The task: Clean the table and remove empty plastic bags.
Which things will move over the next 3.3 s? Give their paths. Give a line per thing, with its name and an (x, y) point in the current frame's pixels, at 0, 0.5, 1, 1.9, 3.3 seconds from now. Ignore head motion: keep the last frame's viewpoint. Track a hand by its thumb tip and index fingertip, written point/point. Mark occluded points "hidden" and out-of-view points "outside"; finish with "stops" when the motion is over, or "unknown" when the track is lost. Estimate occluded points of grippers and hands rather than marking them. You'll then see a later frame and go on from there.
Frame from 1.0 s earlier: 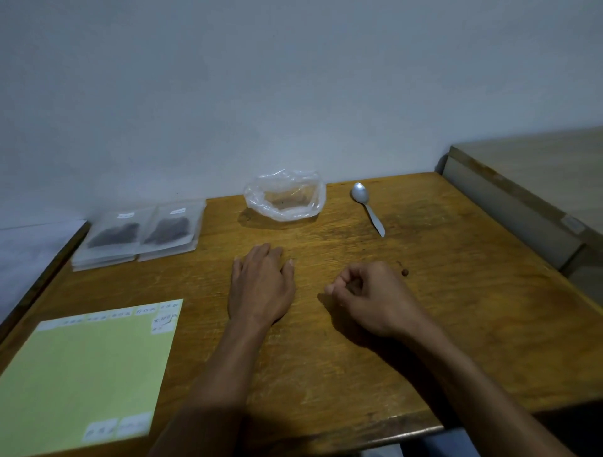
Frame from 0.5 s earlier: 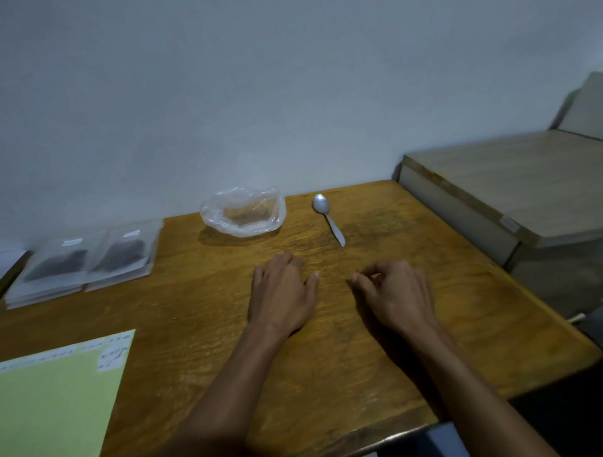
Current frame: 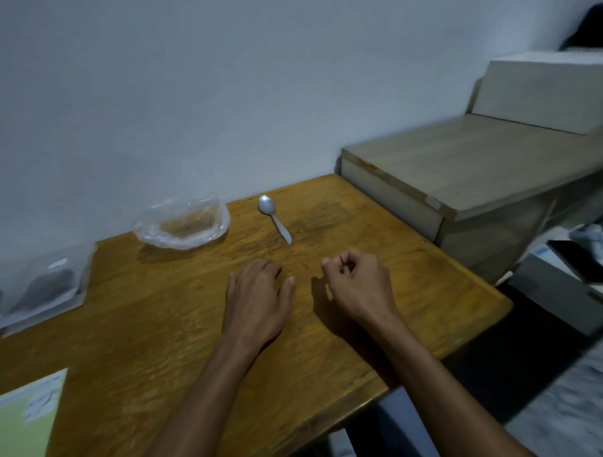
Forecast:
empty clear plastic bag: (182, 222) (182, 222) (182, 222) (182, 222) (553, 267)
left hand: (293, 274)/(283, 263) (488, 316)/(473, 311) (495, 311)/(491, 300) (375, 304)/(377, 276) (511, 288)/(503, 234)
right hand: (325, 257)/(328, 269) (577, 376)/(592, 402) outside (399, 280)/(404, 269) (582, 308)/outside

